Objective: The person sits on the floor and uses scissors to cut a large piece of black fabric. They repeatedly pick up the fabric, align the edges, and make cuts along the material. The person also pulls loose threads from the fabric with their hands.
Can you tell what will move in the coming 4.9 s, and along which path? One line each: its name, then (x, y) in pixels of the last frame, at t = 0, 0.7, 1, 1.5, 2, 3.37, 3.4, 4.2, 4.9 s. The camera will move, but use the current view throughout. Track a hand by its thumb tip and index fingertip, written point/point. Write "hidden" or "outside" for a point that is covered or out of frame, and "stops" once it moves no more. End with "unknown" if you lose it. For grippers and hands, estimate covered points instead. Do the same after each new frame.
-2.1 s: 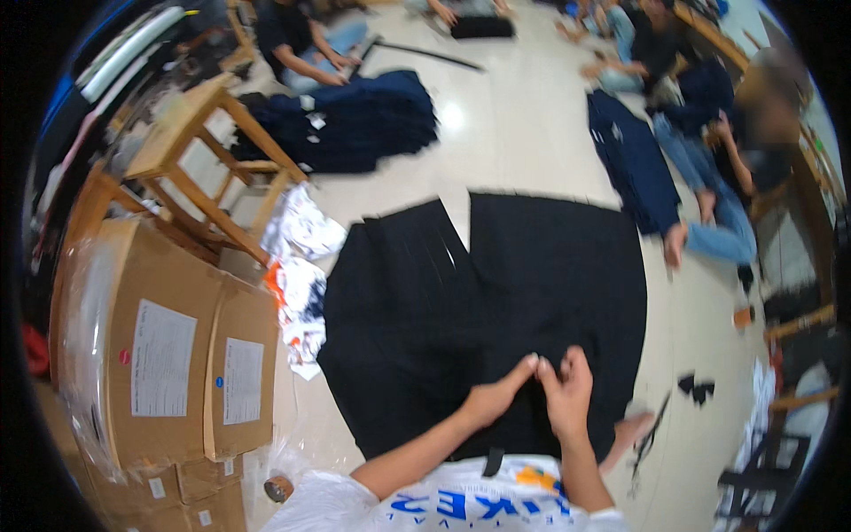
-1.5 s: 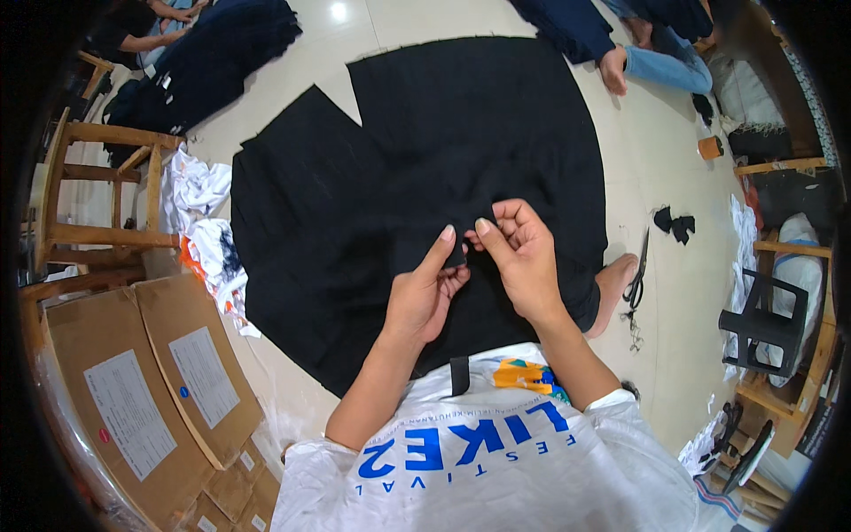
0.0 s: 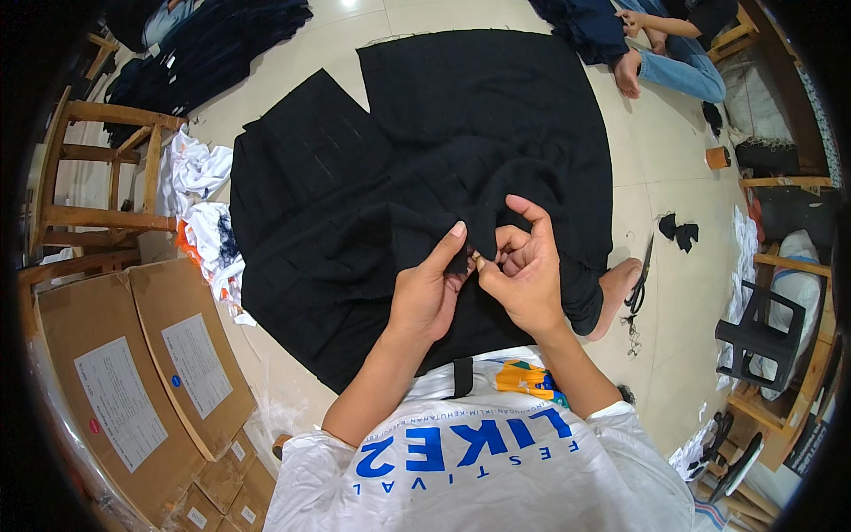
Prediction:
large black fabric piece: (432, 173) (434, 173) (435, 172) (436, 170) (437, 169) (433, 172) (431, 169) (436, 171) (476, 160)
left hand: (456, 231)/(466, 232) (450, 225)/(460, 225) (470, 240)/(470, 239) (457, 228)/(466, 237) (468, 232)/(465, 239) (464, 237)/(462, 232) (462, 236)/(464, 235) (382, 146)/(375, 133) (373, 99)/(367, 114)
right hand: (475, 263)/(505, 204) (483, 280)/(509, 209) (493, 265)/(513, 212) (505, 263)/(525, 219) (480, 266)/(489, 257) (477, 267)/(478, 265) (478, 265)/(478, 264) (516, 291)/(516, 299) (552, 280)/(551, 286)

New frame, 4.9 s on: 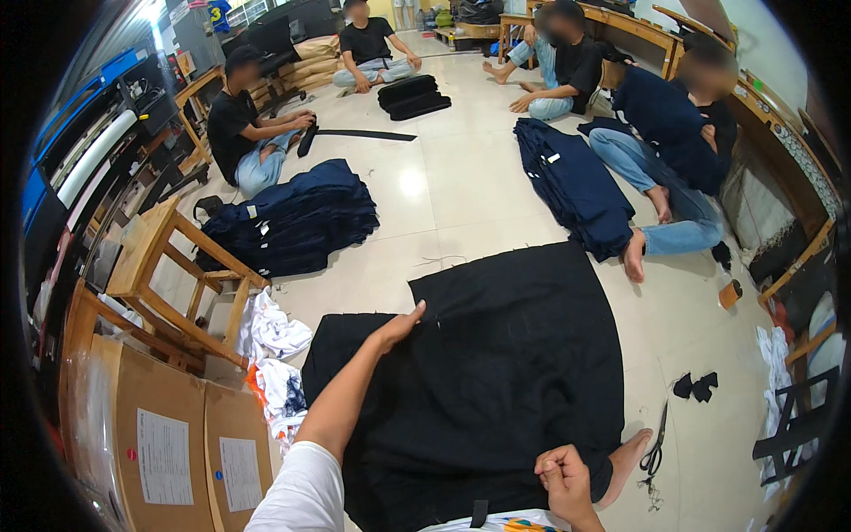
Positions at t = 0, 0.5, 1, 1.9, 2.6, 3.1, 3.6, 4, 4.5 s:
large black fabric piece: (492, 372) (478, 363) (434, 413) (435, 427) (353, 431) (382, 469) (387, 465) (390, 475) (397, 463)
left hand: (417, 316)/(412, 325) (339, 252)/(343, 264) (175, 345)/(187, 333) (253, 443)/(260, 445) (251, 426)/(251, 440) (376, 483)/(373, 470) (302, 422)/(299, 413) (398, 474)/(383, 439) (386, 454)/(377, 440)
right hand: (543, 461)/(543, 465) (641, 404)/(641, 411) (665, 361)/(659, 368) (551, 395)/(548, 401) (571, 378)/(577, 361) (403, 477)/(414, 460) (462, 370)/(479, 363) (386, 435)/(400, 423) (398, 454)/(395, 436)

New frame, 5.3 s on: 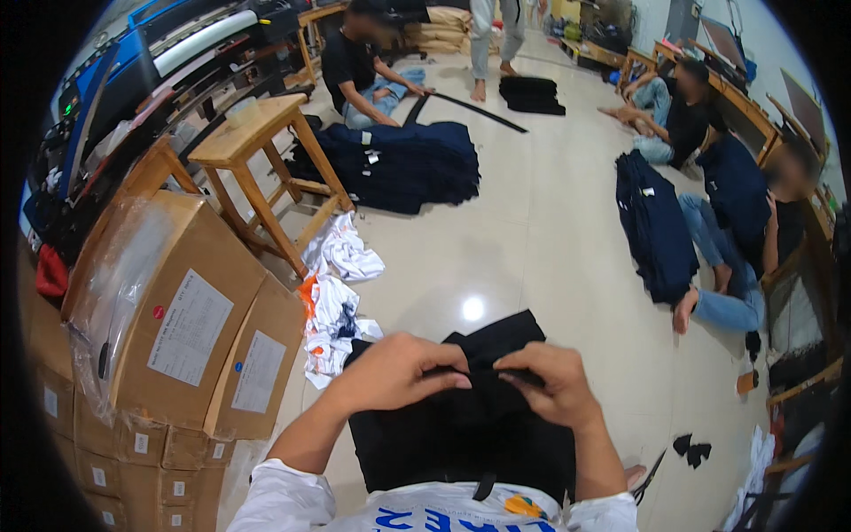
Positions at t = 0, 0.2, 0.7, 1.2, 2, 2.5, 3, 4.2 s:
large black fabric piece: (479, 396) (476, 390) (486, 269) (486, 390) (505, 386) (503, 379) (496, 378) (488, 377)
left hand: (467, 385)/(459, 374) (455, 369)/(447, 355) (307, 278)/(316, 246) (448, 468)/(442, 458) (425, 340)/(428, 317) (500, 414)/(496, 411) (503, 427)/(501, 421) (510, 430)/(512, 419)
right hand: (504, 378)/(500, 365) (501, 353)/(501, 339) (592, 224)/(597, 208) (570, 452)/(568, 440) (590, 329)/(599, 336) (540, 416)/(545, 409) (524, 422)/(523, 416) (528, 428)/(525, 420)

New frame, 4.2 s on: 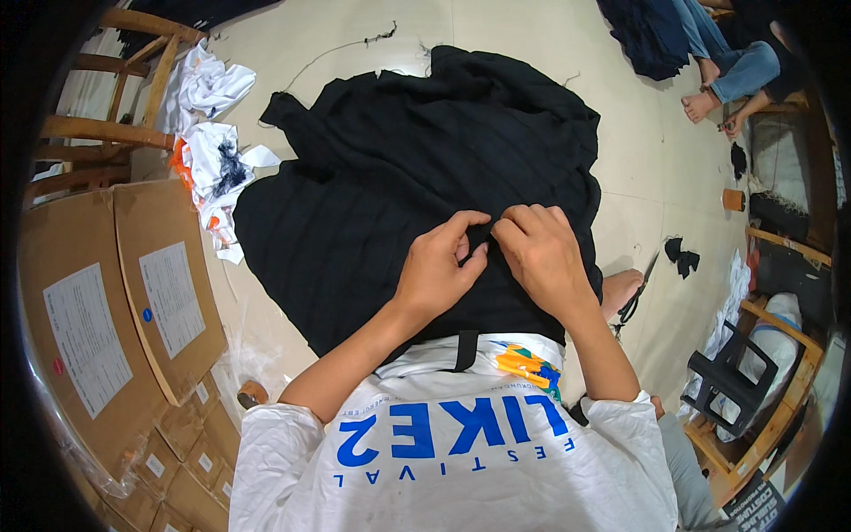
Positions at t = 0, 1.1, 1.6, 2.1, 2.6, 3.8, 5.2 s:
large black fabric piece: (432, 173) (435, 171) (453, 177) (429, 173) (438, 160) (469, 217) (461, 216)
left hand: (482, 246)/(480, 230) (479, 228)/(477, 218) (447, 174)/(439, 169) (377, 113)/(362, 96) (397, 101)/(411, 100) (444, 134)/(454, 135) (426, 113)/(420, 104)
right hand: (507, 242)/(501, 231) (497, 225)/(496, 228) (639, 236)/(641, 221) (410, 95)/(411, 70) (451, 97)/(435, 68) (490, 128)/(466, 67) (461, 106)/(452, 102)

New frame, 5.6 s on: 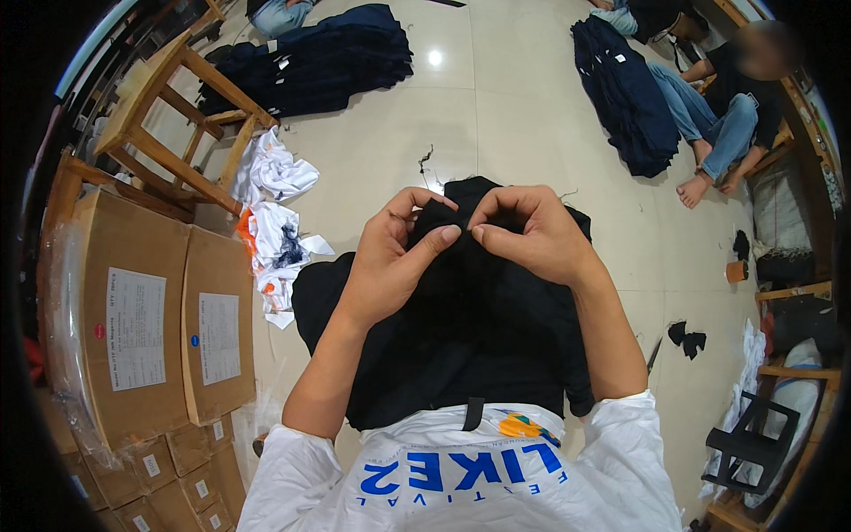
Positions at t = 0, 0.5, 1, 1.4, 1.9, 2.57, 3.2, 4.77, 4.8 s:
large black fabric piece: (465, 293) (467, 294) (469, 294) (469, 293) (467, 292) (511, 287) (504, 288) (486, 269) (486, 269)
left hand: (458, 231)/(452, 211) (469, 250)/(459, 218) (469, 259)/(462, 226) (478, 271)/(470, 229) (477, 259)/(467, 251) (463, 256)/(453, 245) (471, 261)/(459, 250) (471, 290)/(471, 286) (470, 289)/(470, 285)
right hand: (480, 235)/(478, 235) (484, 254)/(482, 254) (487, 259)/(485, 265) (490, 241)/(489, 244) (491, 226)/(489, 224) (473, 226)/(468, 230) (460, 232)/(458, 239) (507, 296)/(509, 290) (507, 293)/(509, 289)

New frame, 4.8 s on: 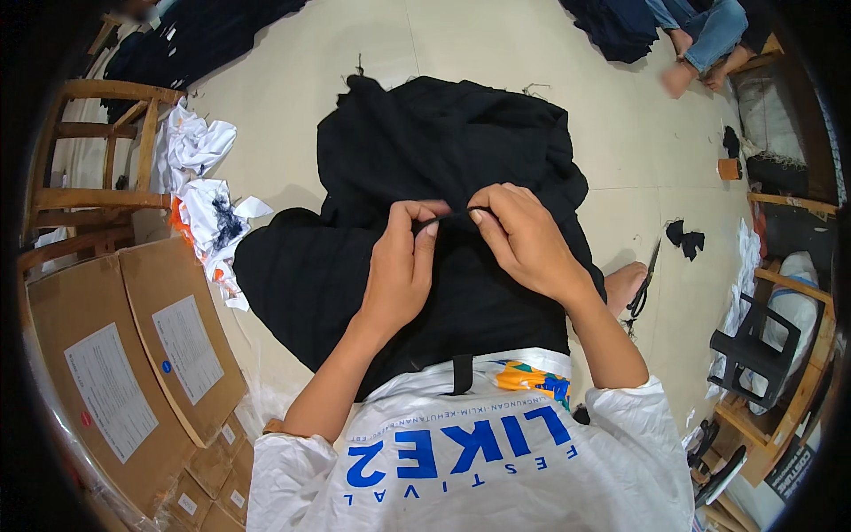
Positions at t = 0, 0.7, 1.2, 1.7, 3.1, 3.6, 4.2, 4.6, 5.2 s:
large black fabric piece: (445, 193) (452, 194) (458, 191) (454, 199) (456, 200) (460, 199) (456, 202) (450, 203) (418, 216)
left hand: (431, 223)/(429, 217) (450, 220)/(449, 224) (438, 237)/(435, 223) (451, 284)/(454, 273) (466, 228)/(461, 256) (446, 197)/(439, 233) (393, 170)/(364, 152) (370, 145)/(356, 131) (309, 191)/(318, 211)
right hand: (479, 219)/(481, 213) (475, 208)/(478, 213) (492, 229)/(498, 223) (470, 253)/(465, 259) (479, 283)/(480, 279) (493, 287)/(492, 284) (500, 277)/(499, 282) (529, 269)/(533, 270) (581, 249)/(585, 255)

